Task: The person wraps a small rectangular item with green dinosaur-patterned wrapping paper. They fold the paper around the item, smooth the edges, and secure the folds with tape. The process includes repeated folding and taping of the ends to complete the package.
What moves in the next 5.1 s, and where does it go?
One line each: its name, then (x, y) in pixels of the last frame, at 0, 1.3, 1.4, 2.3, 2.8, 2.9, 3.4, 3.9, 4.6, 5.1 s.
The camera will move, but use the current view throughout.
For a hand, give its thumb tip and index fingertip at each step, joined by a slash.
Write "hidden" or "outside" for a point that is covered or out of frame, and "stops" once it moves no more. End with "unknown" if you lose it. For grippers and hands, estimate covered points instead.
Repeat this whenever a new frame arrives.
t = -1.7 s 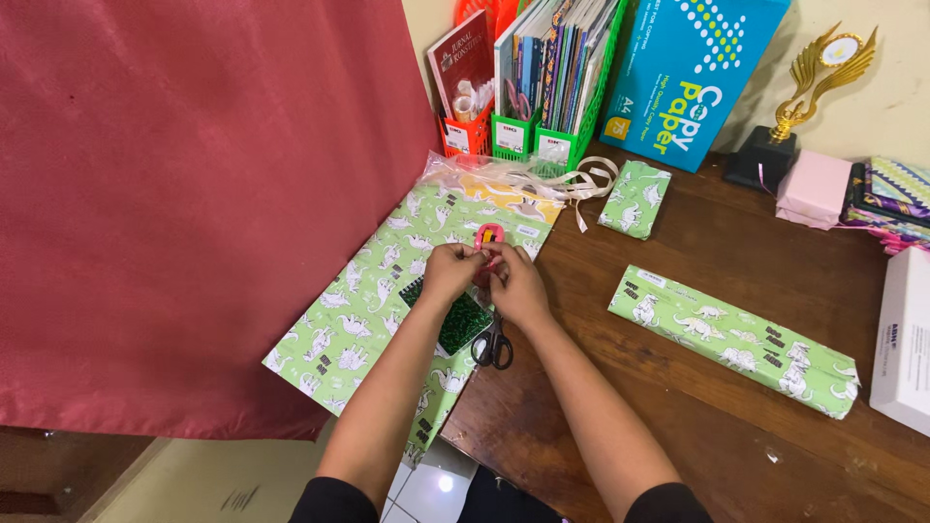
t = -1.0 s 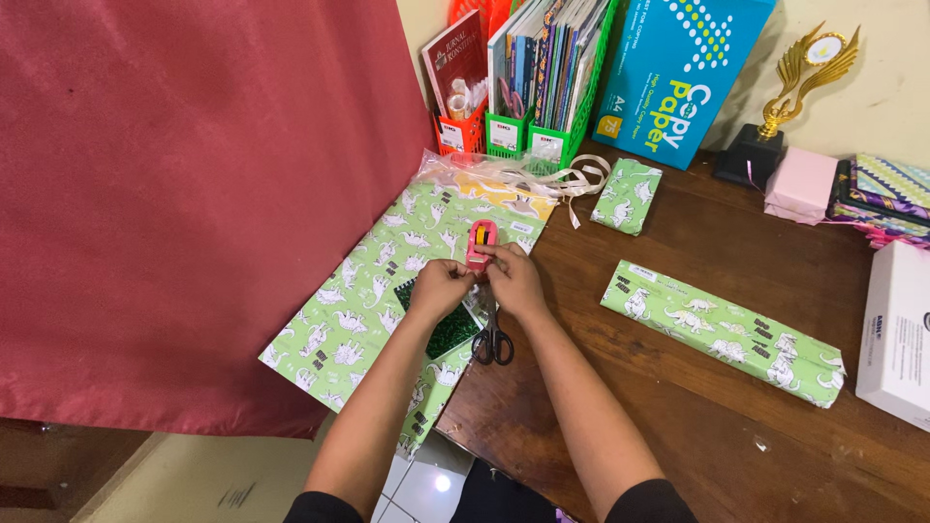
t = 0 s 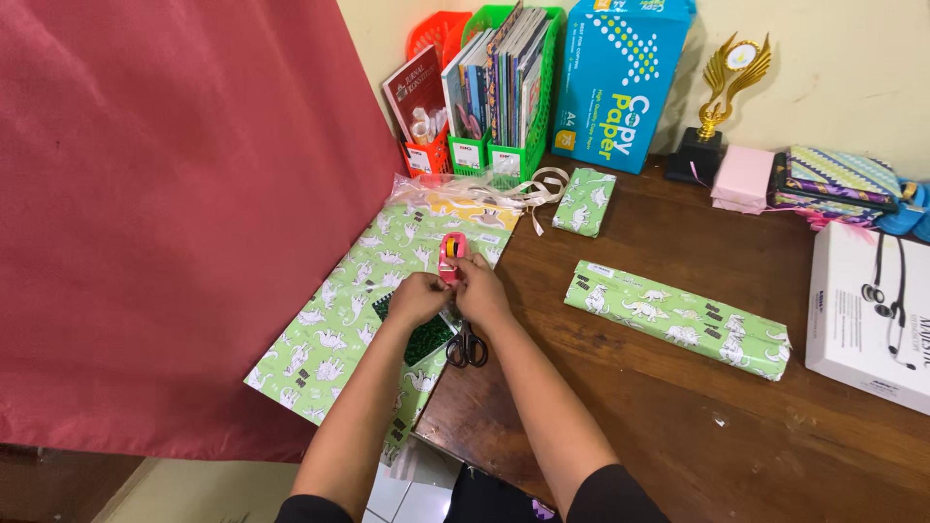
long package in green dinosaur wrapping paper: (677, 318) (679, 325) (668, 326) (660, 335) stops
piece of clear tape: (449, 288) (701, 330) (697, 329) (714, 349) (709, 357) (707, 358) (707, 358) (708, 361) (703, 364) hidden
left hand: (453, 293)/(446, 295) (705, 328)/(696, 321) (698, 326)/(687, 320) (706, 357)/(704, 353) (700, 362)/(707, 332) (699, 360)/(692, 337) (705, 366)/(699, 357) (706, 369)/(701, 359) (695, 369)/(698, 362) (655, 379)/(686, 372)
right hand: (459, 285)/(448, 261) (725, 356)/(734, 345) (723, 359)/(731, 353) (722, 350)/(728, 343) (725, 356)/(726, 354) (723, 357)/(725, 355) (715, 360)/(721, 356) (712, 361)/(729, 319) (709, 363)/(708, 336) (709, 362)/(709, 334)

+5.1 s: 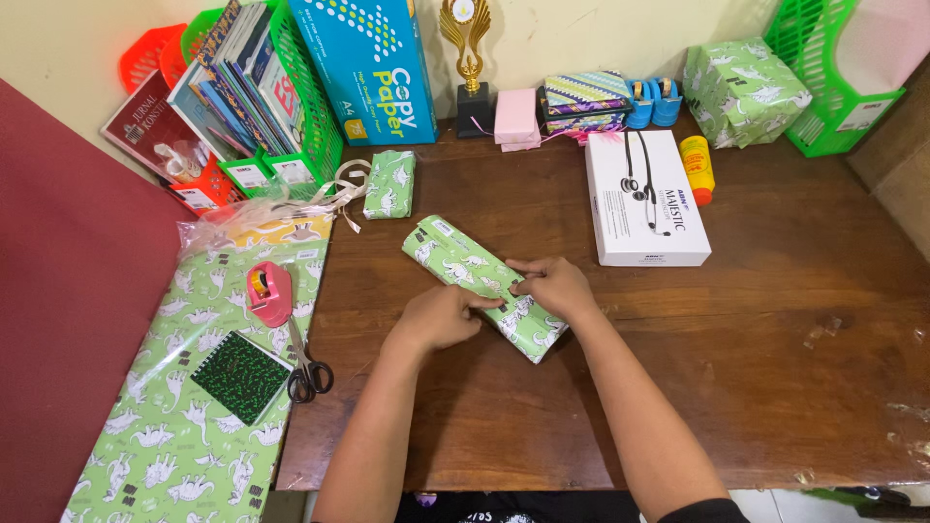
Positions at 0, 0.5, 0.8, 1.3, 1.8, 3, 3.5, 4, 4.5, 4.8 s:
long package in green dinosaur wrapping paper: (484, 286) (497, 274) (491, 270) (491, 272) (491, 271) (486, 273) (477, 265) stops
left hand: (473, 328)/(497, 309) (465, 312)/(488, 297) (464, 296)/(478, 289) (481, 273)/(491, 253) (495, 258)/(487, 233) (459, 331)/(482, 314) (449, 333)/(472, 323) (452, 337)/(478, 322) (489, 354)/(485, 323) (493, 343)/(486, 323)
right hand: (514, 291)/(509, 266) (502, 298)/(503, 273) (492, 295)/(498, 272) (496, 304)/(493, 293) (496, 305)/(494, 291) (494, 330)/(489, 293) (486, 317)/(477, 285) (485, 323)/(471, 279) (509, 320)/(489, 305) (500, 316)/(491, 305)

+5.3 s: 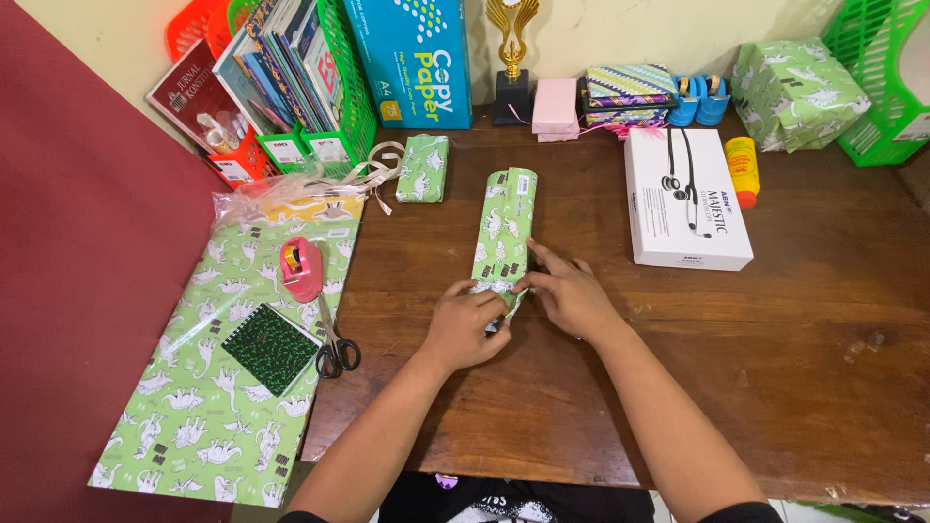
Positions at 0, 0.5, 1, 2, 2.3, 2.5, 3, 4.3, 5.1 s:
left hand: (508, 322)/(505, 313) (515, 318)/(508, 308) (511, 328)/(504, 323) (474, 313)/(489, 305) (472, 310)/(485, 305) (468, 311)/(485, 304) (468, 293)/(462, 290) (467, 293)/(479, 284) (484, 340)/(476, 313)
right hand: (537, 294)/(522, 290) (532, 294)/(526, 285) (529, 293)/(528, 286) (533, 309)/(515, 307) (518, 332)/(522, 322) (488, 346)/(525, 328) (500, 321)/(507, 315) (468, 343)/(494, 315) (504, 325)/(505, 312)

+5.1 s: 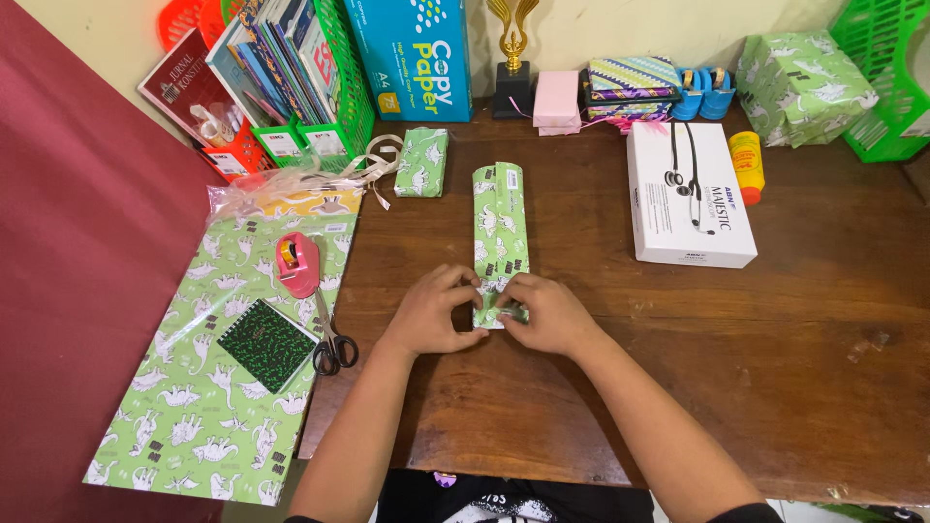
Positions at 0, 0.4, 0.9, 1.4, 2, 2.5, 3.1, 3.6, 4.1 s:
long package in green dinosaur wrapping paper: (501, 244) (504, 241) (503, 243) (503, 244) (500, 240) (502, 240) (499, 244) (500, 246) (515, 258)
left hand: (483, 335)/(475, 307) (481, 316)/(471, 310) (459, 291)/(478, 281) (462, 293)/(476, 284) (471, 288)/(474, 279) (469, 287)/(476, 275) (477, 285)/(480, 275) (466, 287)/(480, 279) (467, 290)/(478, 283)
right hand: (503, 320)/(504, 307) (497, 324)/(500, 308) (485, 333)/(489, 301) (472, 334)/(493, 312) (483, 305)/(492, 287) (478, 304)/(495, 299) (492, 300)/(502, 298) (514, 274)/(507, 267) (500, 294)/(514, 280)

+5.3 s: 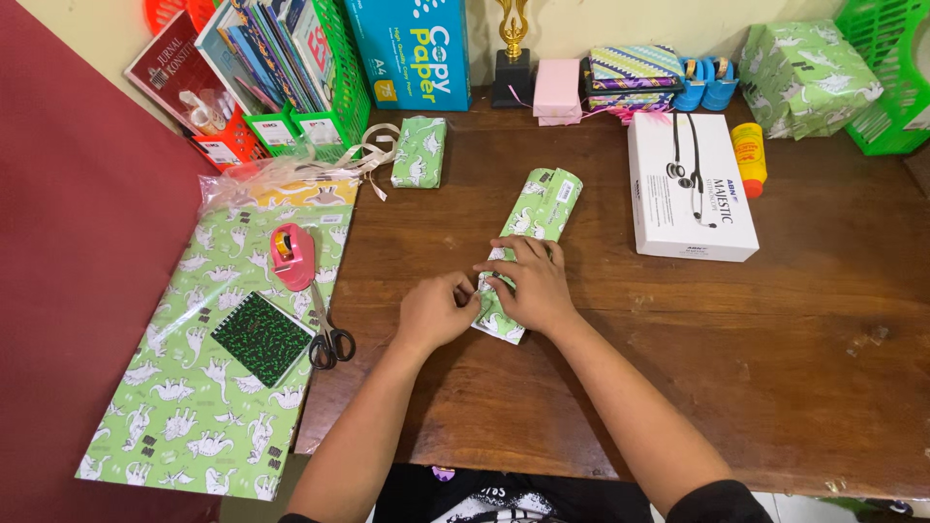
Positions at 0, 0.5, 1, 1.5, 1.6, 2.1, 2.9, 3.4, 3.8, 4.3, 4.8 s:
left hand: (477, 302)/(468, 300) (482, 288)/(477, 280) (488, 296)/(480, 291) (481, 301)/(483, 283) (476, 301)/(483, 282) (483, 302)/(480, 286) (490, 302)/(484, 282) (486, 302)/(485, 287) (480, 280)/(476, 255) (490, 285)/(479, 268) (490, 293)/(479, 272)
right hand: (491, 283)/(481, 271) (490, 282)/(478, 262) (496, 282)/(478, 263) (497, 291)/(478, 263) (497, 305)/(479, 265) (498, 306)/(502, 269) (501, 285)/(504, 276) (499, 297)/(505, 275) (500, 294)/(506, 275) (491, 299)/(508, 274) (496, 302)/(505, 275)

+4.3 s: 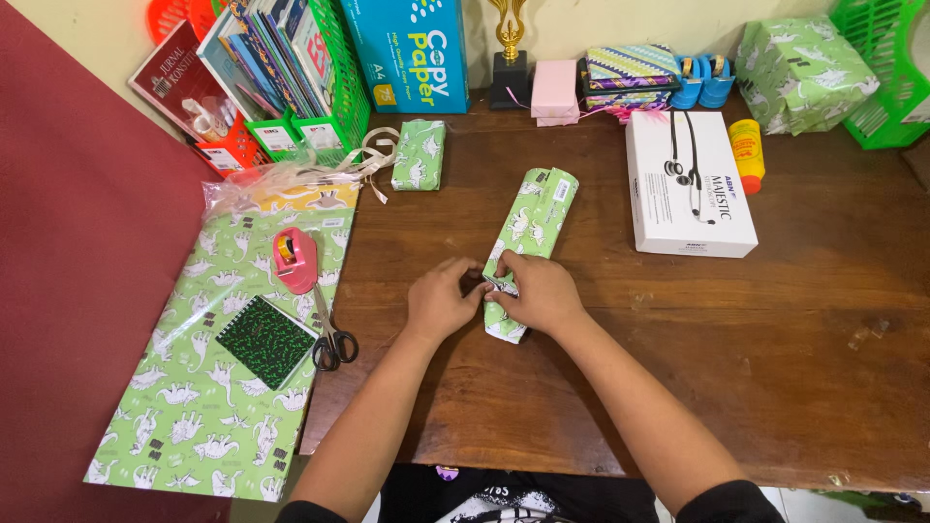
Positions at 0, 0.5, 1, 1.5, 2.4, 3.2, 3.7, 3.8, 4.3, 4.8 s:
left hand: (488, 286)/(477, 268) (488, 293)/(477, 272) (490, 297)/(476, 271) (498, 307)/(474, 272) (484, 299)/(499, 295) (486, 303)/(492, 294) (488, 301)/(491, 295) (488, 302)/(491, 294) (489, 301)/(492, 293) (492, 301)/(475, 281)
right hand: (489, 299)/(506, 274) (494, 302)/(503, 275) (503, 301)/(502, 276) (509, 297)/(501, 278) (514, 297)/(507, 279) (504, 299)/(508, 276) (500, 303)/(505, 275) (500, 304)/(505, 275) (505, 313)/(503, 277) (489, 314)/(497, 280)

